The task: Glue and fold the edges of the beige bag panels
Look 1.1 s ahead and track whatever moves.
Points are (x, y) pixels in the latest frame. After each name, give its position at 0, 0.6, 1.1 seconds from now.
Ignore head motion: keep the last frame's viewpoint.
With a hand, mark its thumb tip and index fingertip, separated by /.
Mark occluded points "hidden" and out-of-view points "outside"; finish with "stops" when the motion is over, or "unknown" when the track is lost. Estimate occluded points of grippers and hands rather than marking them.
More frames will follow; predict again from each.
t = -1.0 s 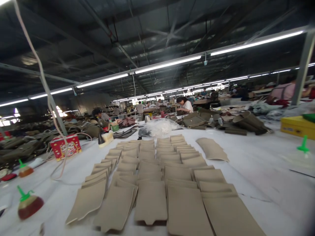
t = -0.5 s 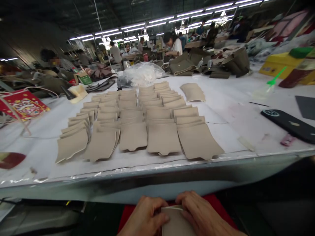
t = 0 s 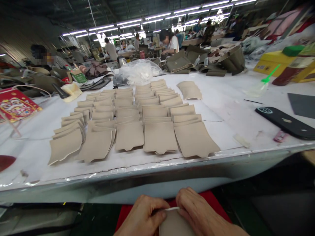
beige bag panel: (174, 224) (182, 226) (184, 220)
left hand: (163, 216)/(171, 222) (177, 216)/(182, 222) (170, 213)/(176, 217)
right hand: (183, 208)/(182, 217) (183, 217)/(184, 217) (192, 211)/(196, 211)

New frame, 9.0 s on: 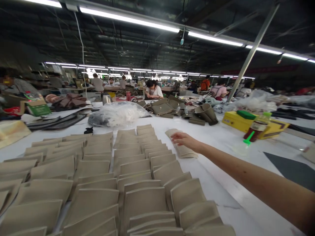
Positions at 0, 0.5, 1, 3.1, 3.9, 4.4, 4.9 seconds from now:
beige bag panel: (211, 231) outside outside hidden hidden hidden hidden
right hand: (172, 139)/(171, 138) outside/(231, 232) unknown

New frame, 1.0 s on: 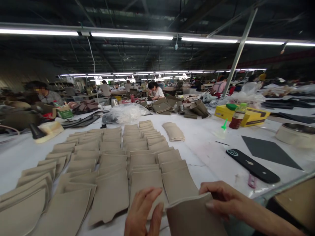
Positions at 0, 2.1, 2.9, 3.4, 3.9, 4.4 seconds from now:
beige bag panel: (194, 219) outside outside outside outside outside
right hand: (204, 205)/(200, 205) outside outside outside outside outside

